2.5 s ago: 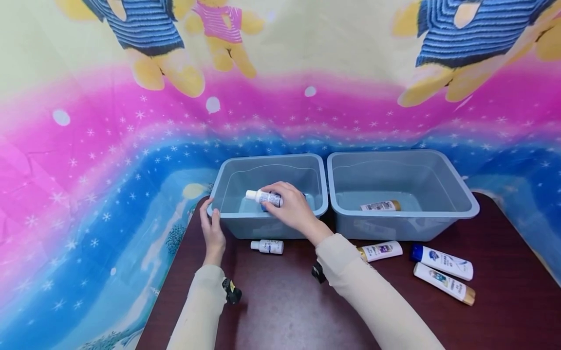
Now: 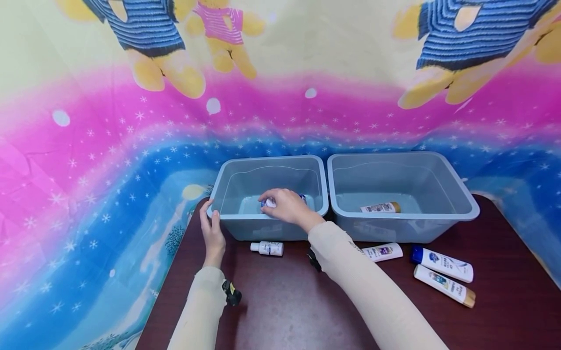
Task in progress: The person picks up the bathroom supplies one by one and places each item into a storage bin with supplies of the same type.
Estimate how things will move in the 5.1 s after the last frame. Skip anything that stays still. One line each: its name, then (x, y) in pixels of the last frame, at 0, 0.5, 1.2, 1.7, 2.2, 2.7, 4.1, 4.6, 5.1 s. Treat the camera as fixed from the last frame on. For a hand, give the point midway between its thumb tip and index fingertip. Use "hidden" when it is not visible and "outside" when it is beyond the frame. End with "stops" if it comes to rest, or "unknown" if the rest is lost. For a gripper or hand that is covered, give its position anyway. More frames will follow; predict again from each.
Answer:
right hand: (262, 206) (264, 203) (262, 201) (260, 202) (258, 206) (260, 218) (269, 241) (272, 243) (272, 244)

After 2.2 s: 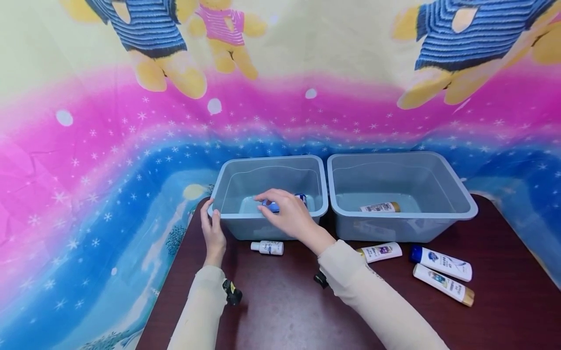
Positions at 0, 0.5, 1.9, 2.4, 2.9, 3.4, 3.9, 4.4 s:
right hand: (258, 205) (260, 217) (269, 240) (272, 242) (272, 243) (271, 244) (268, 245) (267, 250)

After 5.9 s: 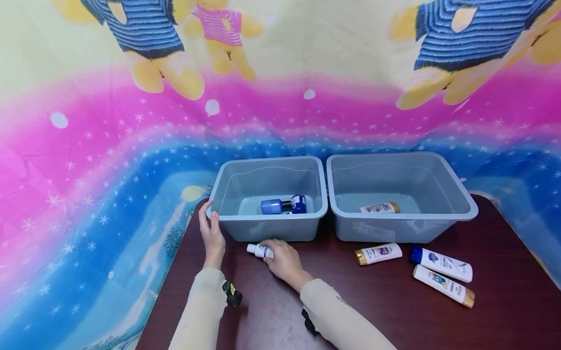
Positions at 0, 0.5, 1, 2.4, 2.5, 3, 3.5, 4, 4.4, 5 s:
small white bottle with printed label: (262, 252) (261, 253) (264, 254) (255, 247) (254, 246) (250, 241) (249, 235) (248, 220) (252, 205) (258, 191)
right hand: (265, 252) (264, 252) (268, 254) (258, 249) (258, 247) (254, 242) (252, 236) (251, 222) (255, 207) (261, 192)

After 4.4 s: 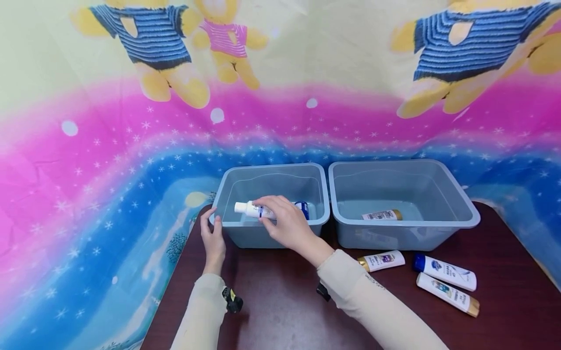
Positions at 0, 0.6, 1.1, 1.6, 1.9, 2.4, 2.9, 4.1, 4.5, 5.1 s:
small white bottle with printed label: (255, 211) (261, 197) (264, 191) (269, 192) (271, 195) (271, 197) (270, 200) (270, 203) (279, 212) hidden
right hand: (258, 212) (264, 198) (267, 192) (271, 192) (273, 195) (274, 197) (271, 200) (270, 199) (273, 199) (276, 197)

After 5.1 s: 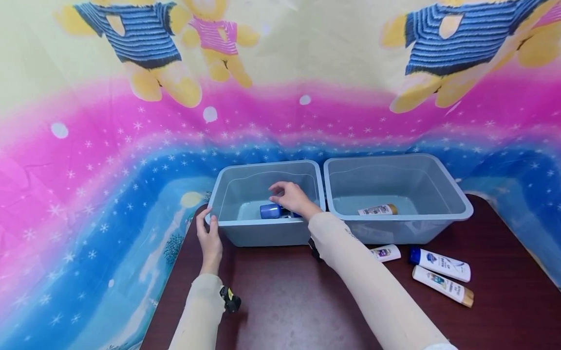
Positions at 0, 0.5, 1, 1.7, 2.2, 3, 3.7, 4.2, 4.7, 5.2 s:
left hand: (215, 213) (215, 213) (211, 211) (207, 218) (206, 233) (261, 242) (293, 246) (310, 243) (320, 238) (329, 232)
right hand: (271, 195) (273, 194) (275, 192) (278, 190) (283, 191) (317, 203) (352, 214) (373, 221) (388, 225) (404, 232)

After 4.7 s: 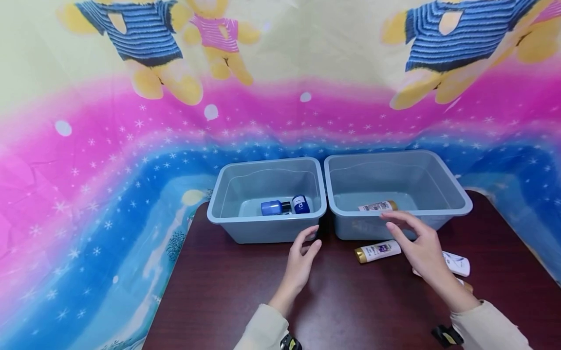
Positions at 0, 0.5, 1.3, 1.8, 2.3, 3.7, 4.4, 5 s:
white shampoo bottle with gold cap and teal label: (443, 281) (443, 281) (443, 281) (443, 281) (443, 281) (443, 281) (443, 281) (437, 271)
left hand: (322, 234) (330, 228) (339, 219) (339, 214) (340, 211) (344, 206) stops
right hand: (389, 221) (404, 228) (420, 237) (429, 246) (435, 254) (442, 263) (444, 270) (443, 274)

